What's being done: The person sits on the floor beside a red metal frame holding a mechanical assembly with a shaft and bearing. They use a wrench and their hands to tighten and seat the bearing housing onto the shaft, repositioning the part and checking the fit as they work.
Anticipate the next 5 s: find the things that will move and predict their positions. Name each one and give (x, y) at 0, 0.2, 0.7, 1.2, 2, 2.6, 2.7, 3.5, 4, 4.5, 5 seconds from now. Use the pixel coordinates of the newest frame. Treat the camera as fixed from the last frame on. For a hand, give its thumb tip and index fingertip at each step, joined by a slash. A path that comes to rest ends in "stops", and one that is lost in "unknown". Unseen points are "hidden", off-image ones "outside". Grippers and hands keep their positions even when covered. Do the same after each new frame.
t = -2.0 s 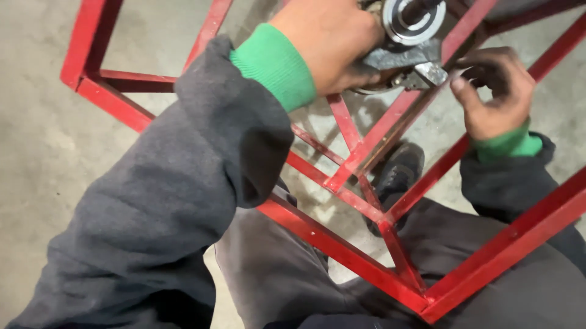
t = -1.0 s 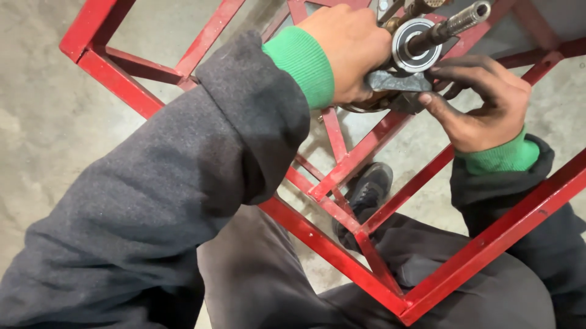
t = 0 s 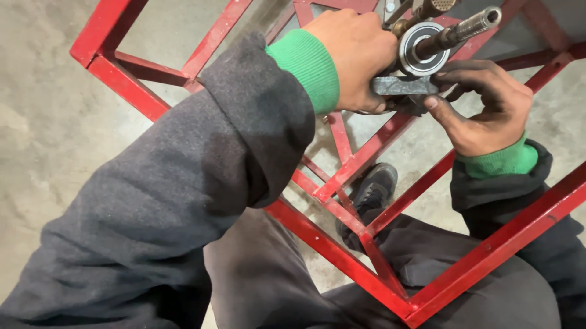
left hand: (383, 102)/(375, 62) (383, 102)/(376, 63) (383, 102)/(374, 66) (383, 109)/(369, 78) (383, 112)/(380, 80) (383, 87)/(404, 68) (377, 94)/(401, 71) (377, 111)/(367, 81) (378, 114)/(361, 85) (378, 106)/(370, 76) (379, 105)/(378, 72)
right hand: (424, 96)/(444, 80) (425, 99)/(443, 83) (423, 98)/(443, 79) (432, 110)/(446, 79) (454, 29)/(444, 26) (458, 39)/(459, 38) (467, 71)/(467, 65) (493, 91)/(518, 73) (487, 70)/(496, 42) (438, 111)/(447, 72) (432, 112)/(441, 75)

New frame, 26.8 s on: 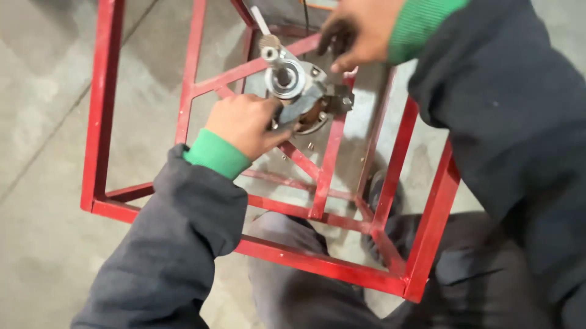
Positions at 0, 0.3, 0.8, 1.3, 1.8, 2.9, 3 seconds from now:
left hand: (293, 129)/(279, 111) (295, 128)/(270, 115) stops
right hand: (339, 70)/(328, 46) (352, 70)/(344, 55) (358, 85)/(354, 83) (355, 86)/(356, 84) stops

